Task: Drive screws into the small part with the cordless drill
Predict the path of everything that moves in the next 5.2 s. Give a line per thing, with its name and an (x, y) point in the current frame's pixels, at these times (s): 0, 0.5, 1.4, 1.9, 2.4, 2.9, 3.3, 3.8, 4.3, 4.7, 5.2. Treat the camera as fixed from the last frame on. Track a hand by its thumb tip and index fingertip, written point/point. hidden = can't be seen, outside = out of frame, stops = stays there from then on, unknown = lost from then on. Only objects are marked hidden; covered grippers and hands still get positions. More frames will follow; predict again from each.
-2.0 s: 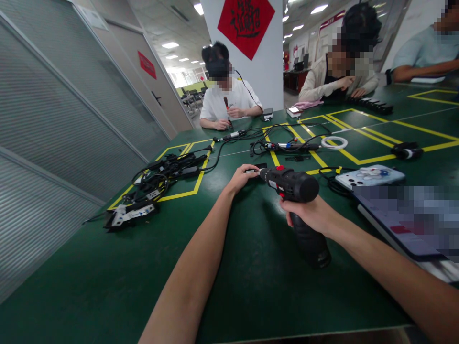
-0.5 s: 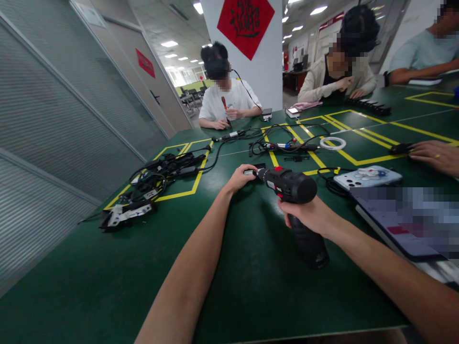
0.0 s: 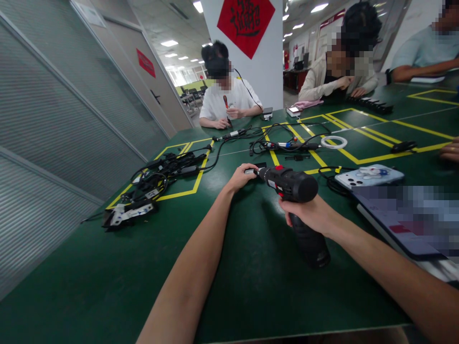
right hand: (281, 208)/(283, 212) (281, 208)/(281, 212) (281, 208)/(279, 211) (280, 207)/(279, 209) (280, 206)/(280, 210) (280, 207)/(279, 210) (281, 207)/(280, 211) (280, 207)/(281, 211) (280, 208)/(282, 212) (281, 207)/(280, 210) (277, 208)/(276, 206)

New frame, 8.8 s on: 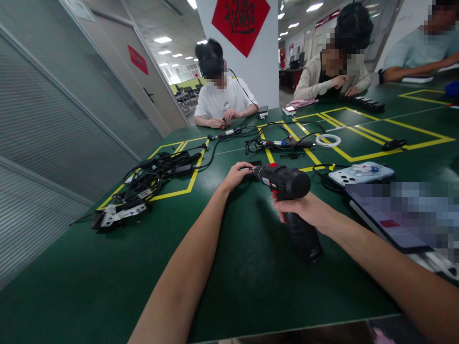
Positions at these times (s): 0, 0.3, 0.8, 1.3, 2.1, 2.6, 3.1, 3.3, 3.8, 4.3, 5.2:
black and red cordless drill: (290, 192) (291, 193) (290, 193) (291, 193) (290, 193) (290, 192) (291, 192) (292, 191) (300, 188) stops
right hand: (275, 207)/(274, 201) (275, 208)/(274, 201) (276, 209)/(274, 205) (276, 209)/(274, 206) (275, 208)/(275, 204) (275, 208)/(273, 203) (276, 208)/(273, 203) (277, 207)/(272, 203) (286, 202)/(281, 201) stops

